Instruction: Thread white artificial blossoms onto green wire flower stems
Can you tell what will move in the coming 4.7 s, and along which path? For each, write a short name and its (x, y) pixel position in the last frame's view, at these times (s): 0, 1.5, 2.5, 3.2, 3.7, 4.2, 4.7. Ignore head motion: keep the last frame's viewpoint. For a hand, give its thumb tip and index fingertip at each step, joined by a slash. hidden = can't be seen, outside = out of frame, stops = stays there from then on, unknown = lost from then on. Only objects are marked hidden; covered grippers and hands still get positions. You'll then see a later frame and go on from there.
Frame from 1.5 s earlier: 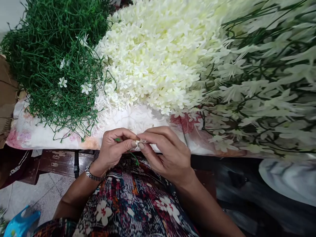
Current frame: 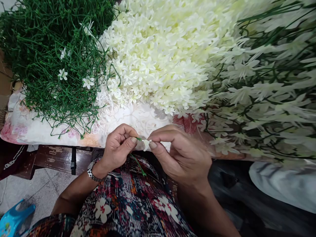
green wire stem sprig: (135, 160) (139, 141) (136, 138) (133, 137) (125, 158) (124, 161) (126, 160)
white artificial blossom: (147, 144) (142, 142) (139, 140) (135, 138) (129, 136) stops
left hand: (138, 138)/(136, 139) (139, 140)/(143, 142) (135, 138)/(138, 140) (131, 137)/(135, 140) (128, 134)/(128, 136) (132, 137)/(130, 141) (130, 138)/(129, 142)
right hand: (151, 144)/(150, 143) (144, 143)/(143, 142) (144, 139)/(142, 138) (138, 138)/(134, 138) (140, 141)/(134, 135) (137, 141)/(134, 143) (136, 139)/(132, 141)

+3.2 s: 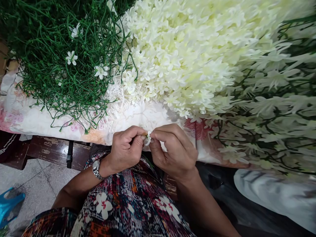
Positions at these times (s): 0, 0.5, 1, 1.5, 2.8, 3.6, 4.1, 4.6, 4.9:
green wire stem sprig: (146, 137) (138, 159) (136, 163) (137, 161) hidden (124, 125) (115, 126) (121, 128) (122, 128)
white artificial blossom: (148, 138) (144, 135) (145, 139) (143, 137) (122, 147) (110, 129) (103, 130) (110, 132) (110, 133)
left hand: (143, 137)/(148, 140) (144, 133)/(141, 135) (148, 138)/(143, 141) (143, 138)/(141, 142) (139, 150)/(140, 147) (126, 125)/(123, 128) (118, 125)/(117, 127) (123, 128)/(123, 130) (122, 128)/(123, 131)
right hand: (151, 138)/(149, 138) (156, 143)/(155, 136) (151, 142)/(149, 144) (150, 139)/(146, 141) (140, 157)/(133, 153) (169, 127)/(168, 129) (158, 110)/(151, 106) (153, 99)/(145, 96) (155, 100)/(146, 96)

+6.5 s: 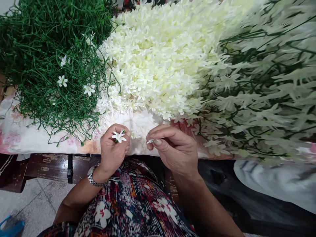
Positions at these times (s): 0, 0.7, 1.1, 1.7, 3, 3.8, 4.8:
green wire stem sprig: (122, 133) (120, 141) (125, 135) (124, 137) (125, 138) (126, 155) (131, 157)
white artificial blossom: (119, 136) (122, 138) (118, 138) (119, 140) (122, 141) (132, 156) (136, 158)
white artificial blossom: (151, 141) (138, 137) (137, 138) (135, 141) (134, 143) (145, 146) (147, 146)
left hand: (130, 133)/(128, 135) (134, 136)/(134, 137) (134, 135)/(134, 136) (135, 139)/(133, 138) (134, 141)/(130, 135) (132, 150)/(144, 143) (133, 151)/(141, 154)
right hand: (153, 141)/(152, 139) (142, 138)/(140, 135) (143, 139)/(139, 137) (140, 143)/(136, 139) (139, 145)/(133, 140) (146, 145)/(145, 145) (146, 146)/(146, 146)

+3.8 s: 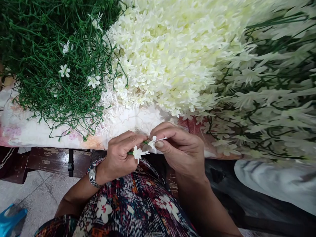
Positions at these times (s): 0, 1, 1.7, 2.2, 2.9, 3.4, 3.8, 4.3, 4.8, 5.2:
green wire stem sprig: (131, 152) (136, 154) (137, 152) (138, 149) (140, 143) (133, 146) (134, 147) (136, 146) (133, 138) (140, 138)
white artificial blossom: (138, 153) (142, 155) (143, 153) (143, 150) (136, 149) (138, 148) (140, 147) (141, 146) (132, 142) (128, 146)
white artificial blossom: (153, 143) (153, 143) (152, 142) (151, 140) (149, 140) (147, 140) (146, 138) (145, 137) (144, 138) (146, 140)
left hand: (138, 147)/(151, 140) (138, 148)/(147, 151) (139, 146)/(148, 148) (140, 144)/(149, 146) (138, 146)/(146, 147) (135, 146)/(147, 144) (135, 145)/(147, 142) (135, 145)/(145, 145) (137, 141)/(144, 141) (139, 140)/(145, 142)
right hand: (153, 142)/(153, 142) (153, 143)/(153, 144) (152, 142)/(151, 142) (151, 141)/(150, 140) (151, 144)/(150, 141) (151, 141)/(148, 141) (150, 140)/(147, 139) (148, 138)/(146, 138) (149, 140)/(146, 140) (152, 143)/(151, 140)

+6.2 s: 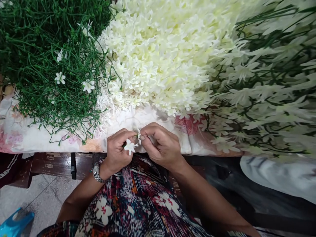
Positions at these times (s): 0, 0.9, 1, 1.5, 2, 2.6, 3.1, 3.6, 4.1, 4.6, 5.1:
green wire stem sprig: (133, 138) (132, 137) (133, 137) (134, 137) (132, 137) (130, 135) (130, 136) (133, 137) (125, 143) stops
white artificial blossom: (130, 147) (123, 143) (123, 143) (125, 143) (127, 144) (127, 142) (123, 140) (127, 141) (130, 143) stops

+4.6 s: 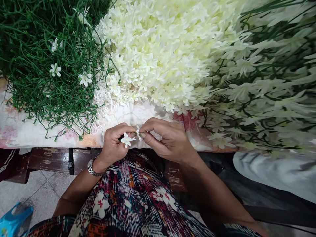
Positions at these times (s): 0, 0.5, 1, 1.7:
green wire stem sprig: (122, 139) (123, 138) (124, 138) (138, 130)
white artificial blossom: (127, 140) (128, 140) (129, 139) (130, 130)
white artificial blossom: (138, 132) (137, 132) (139, 133) (149, 133)
left hand: (132, 137)/(137, 139) (131, 136)/(136, 139) (131, 137)/(139, 135) (124, 135)/(139, 122)
right hand: (143, 134)/(140, 136) (143, 133)/(140, 136) (143, 133)/(140, 136) (158, 138)/(154, 131)

